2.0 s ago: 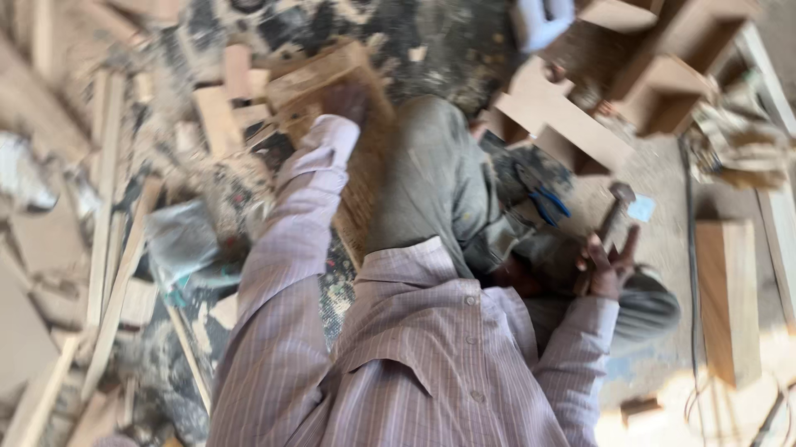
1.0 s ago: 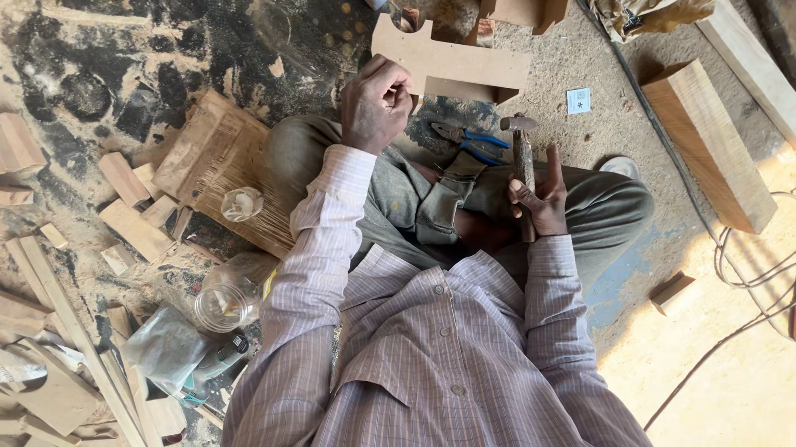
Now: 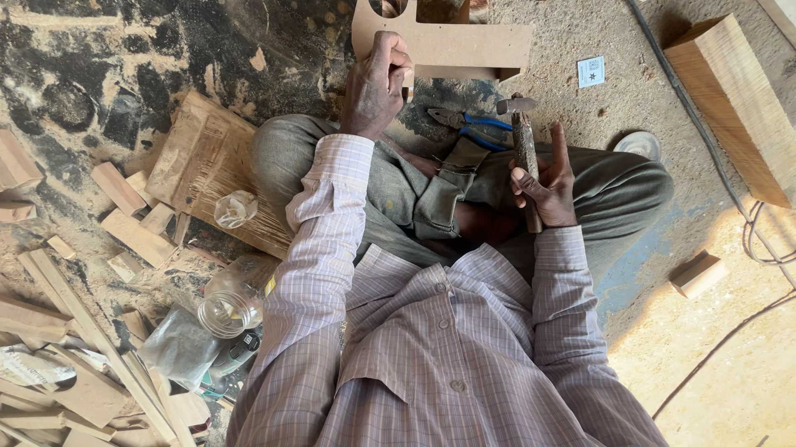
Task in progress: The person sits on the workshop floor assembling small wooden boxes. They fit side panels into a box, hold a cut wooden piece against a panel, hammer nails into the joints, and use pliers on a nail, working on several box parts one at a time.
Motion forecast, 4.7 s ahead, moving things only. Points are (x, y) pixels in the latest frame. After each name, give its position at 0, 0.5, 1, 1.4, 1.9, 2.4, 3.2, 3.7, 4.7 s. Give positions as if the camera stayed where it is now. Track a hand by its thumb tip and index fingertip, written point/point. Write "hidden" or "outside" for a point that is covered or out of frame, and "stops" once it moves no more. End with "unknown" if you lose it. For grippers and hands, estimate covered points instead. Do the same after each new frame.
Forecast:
hammer with wooden handle: (524, 147) (525, 146) (520, 148) (521, 145) (490, 117) (459, 98) (460, 94) (462, 89) (447, 103)
left hand: (404, 65)/(400, 50) (404, 64)/(401, 50) (407, 65)/(402, 49) (413, 67)/(408, 55) (416, 72)/(407, 55) (418, 77)/(406, 54) (419, 76)/(407, 53) (421, 78)/(407, 50) (408, 84)/(390, 35)
right hand: (516, 172)/(561, 125) (517, 171)/(560, 125) (509, 173)/(525, 136) (512, 173)/(523, 136) (481, 152)/(508, 117) (461, 132)/(485, 86) (463, 130)/(484, 84) (465, 128)/(487, 82) (454, 133)/(476, 86)

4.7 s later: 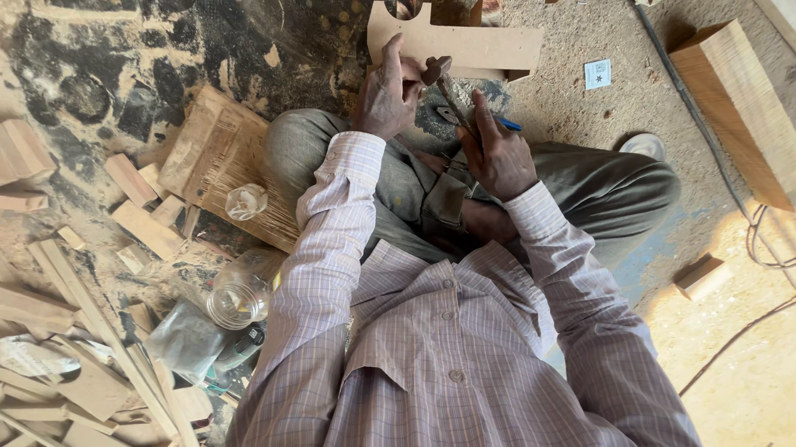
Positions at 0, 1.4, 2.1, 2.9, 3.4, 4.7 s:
hammer with wooden handle: (456, 102) (462, 90) (464, 89) (460, 84) (451, 94) (532, 124)
left hand: (417, 84)/(401, 35) (416, 84)/(369, 18) (412, 82)/(371, 17) (413, 82)/(373, 16) (416, 81)/(368, 15) (347, 102)/(340, 85)
right hand: (462, 131)/(485, 85) (462, 128)/(487, 84) (462, 126)/(489, 83) (463, 122)/(489, 80) (461, 125)/(482, 82) (519, 142)/(520, 144)

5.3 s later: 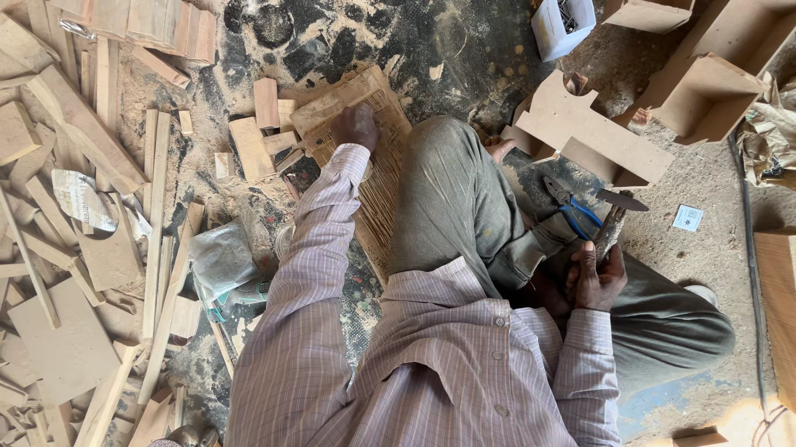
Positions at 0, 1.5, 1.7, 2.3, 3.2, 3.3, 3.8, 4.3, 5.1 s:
hammer with wooden handle: (609, 231) (584, 233) (582, 235) (583, 235) (585, 236) (585, 236) (583, 234) (591, 162) (593, 157)
left hand: (375, 118)/(372, 117) (539, 116)/(544, 121) (543, 114)/(556, 100) (545, 119)/(556, 86) (544, 120)/(552, 97) (545, 120)/(553, 97) (547, 122)/(553, 104) (553, 129)/(553, 106) (557, 131)/(557, 107)
right hand: (587, 241)/(590, 243) (556, 246)/(573, 234) (556, 247)/(573, 234) (556, 247)/(574, 235) (569, 249)/(577, 235) (572, 249)/(578, 235) (573, 250)/(585, 233) (578, 192)/(621, 167) (580, 186)/(618, 160)

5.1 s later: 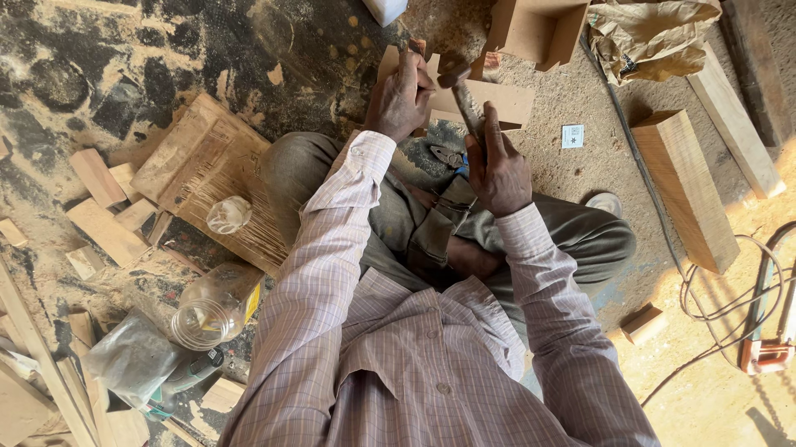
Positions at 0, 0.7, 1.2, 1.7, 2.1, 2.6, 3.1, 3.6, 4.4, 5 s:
hammer with wooden handle: (469, 109) (468, 111) (454, 114) (450, 113) (449, 116) (451, 114) (468, 123) (462, 123) (449, 115) (449, 113)
left hand: (431, 89)/(420, 66) (430, 94)/(421, 70) (421, 93)/(413, 68) (412, 93)/(404, 68) (409, 95)/(406, 69) (412, 95)/(410, 64) (412, 120)/(372, 112) (412, 93)/(398, 83) (413, 90)/(404, 83) (418, 92)/(393, 91)
right hand: (468, 142)/(492, 105) (469, 141)/(492, 105) (458, 144)/(481, 108) (451, 143)/(476, 108) (452, 142)/(476, 106) (454, 145)/(477, 110) (464, 149)/(488, 120) (462, 153)/(487, 120) (449, 141)/(475, 104) (450, 144)/(475, 106)

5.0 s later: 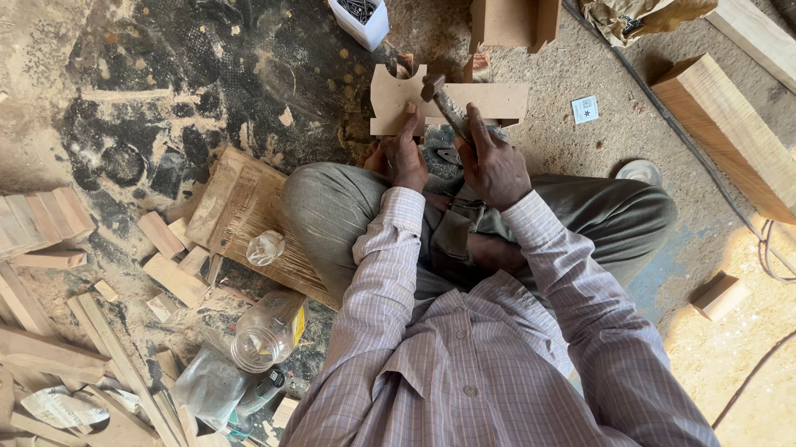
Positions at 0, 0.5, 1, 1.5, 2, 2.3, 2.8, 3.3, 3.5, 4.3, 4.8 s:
hammer with wooden handle: (450, 114) (466, 114) (434, 122) (465, 111) (466, 111) (468, 109) (461, 106) (475, 120) (524, 170) hidden hidden
wooden box with notched side panels: (448, 102) (447, 101) (448, 101) (449, 100) (450, 100) (450, 101) (452, 101) (452, 97) (449, 95) (462, 88) (515, 77)
left hand: (418, 102)/(398, 106) (414, 105)/(410, 95) (408, 107)/(411, 95) (414, 108)/(415, 96) (416, 105)/(415, 96) (417, 106)/(415, 97) (414, 103)/(415, 96) (411, 106)/(413, 94) (403, 99)/(406, 93) (439, 88)/(438, 85) (475, 140)/(445, 66)
right hand: (458, 143)/(475, 102) (445, 137)/(466, 114) (414, 142)/(418, 109) (456, 137)/(480, 96) (460, 139)/(468, 96) (461, 136)/(472, 96) (460, 135)/(465, 92) (477, 149)/(488, 103) (516, 194)/(554, 146) (475, 115)/(504, 53) (522, 96)/(521, 94)

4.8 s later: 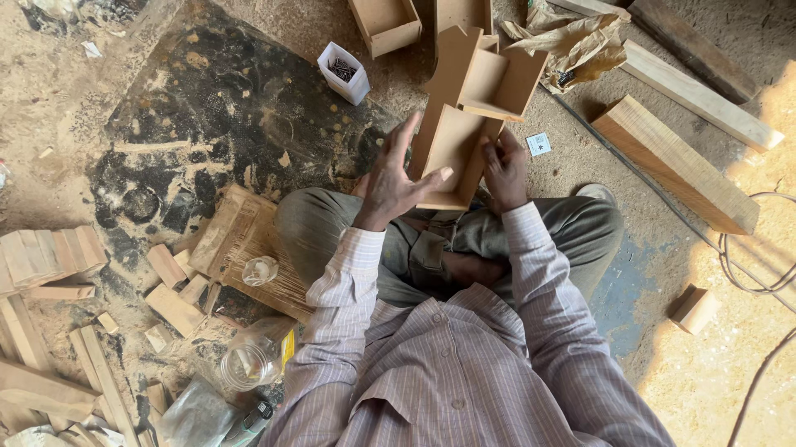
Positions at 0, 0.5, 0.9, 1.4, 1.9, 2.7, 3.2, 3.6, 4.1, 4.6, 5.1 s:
hammer with wooden handle: hidden hidden hidden hidden (474, 191) (475, 196) (493, 188) (495, 190) (502, 184) (503, 162) (493, 177)
wooden box with notched side panels: (473, 118) (449, 155) (443, 172) (425, 118) (382, 145) (357, 144) (359, 143) (354, 148) stops
left hand: (442, 166)/(411, 108) (443, 147)/(419, 122) (448, 163)/(445, 103) (400, 147)/(394, 72) (367, 138)/(402, 108) (349, 147)/(371, 111) (335, 157)/(315, 130) (249, 236)/(237, 222) (235, 262)/(224, 253) (248, 260)/(240, 255) (289, 219)/(289, 215)
right hand: (482, 133)/(482, 133) (458, 179)/(453, 178) (456, 188)/(450, 179) (438, 180)/(446, 152) (464, 208)/(480, 174) (465, 207)/(478, 176) (487, 195)/(484, 182) (495, 201)/(491, 188) (500, 194)/(496, 180) (511, 174)/(497, 165) (497, 184)/(485, 178)

